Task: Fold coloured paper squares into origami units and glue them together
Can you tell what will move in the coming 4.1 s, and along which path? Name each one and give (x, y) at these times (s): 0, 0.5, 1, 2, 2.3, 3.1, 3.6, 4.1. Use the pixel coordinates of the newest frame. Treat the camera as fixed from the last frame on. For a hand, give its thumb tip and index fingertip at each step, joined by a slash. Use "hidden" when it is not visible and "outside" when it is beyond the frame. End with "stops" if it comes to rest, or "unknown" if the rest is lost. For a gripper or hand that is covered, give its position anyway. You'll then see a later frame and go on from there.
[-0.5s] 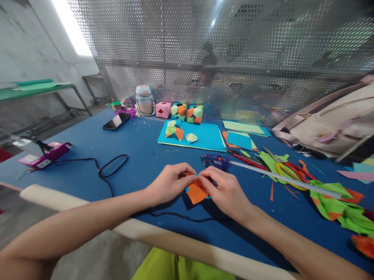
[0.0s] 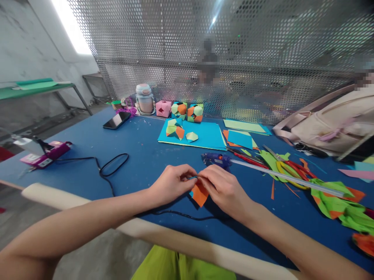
orange and blue origami unit: (199, 193) (198, 178) (195, 183) (191, 170) stops
blue hot glue gun: (220, 160) (220, 160) (220, 160) (220, 160) (221, 161) (212, 173) stops
left hand: (195, 179)/(196, 181) (195, 174)/(193, 169) (195, 174)/(197, 174) (188, 162)/(188, 167) (188, 163)/(187, 168) (187, 165)/(187, 171) stops
right hand: (202, 176)/(196, 181) (202, 172)/(202, 178) (201, 173)/(201, 182) (225, 182)/(246, 191) (215, 166)/(216, 171) (206, 178)/(214, 185) stops

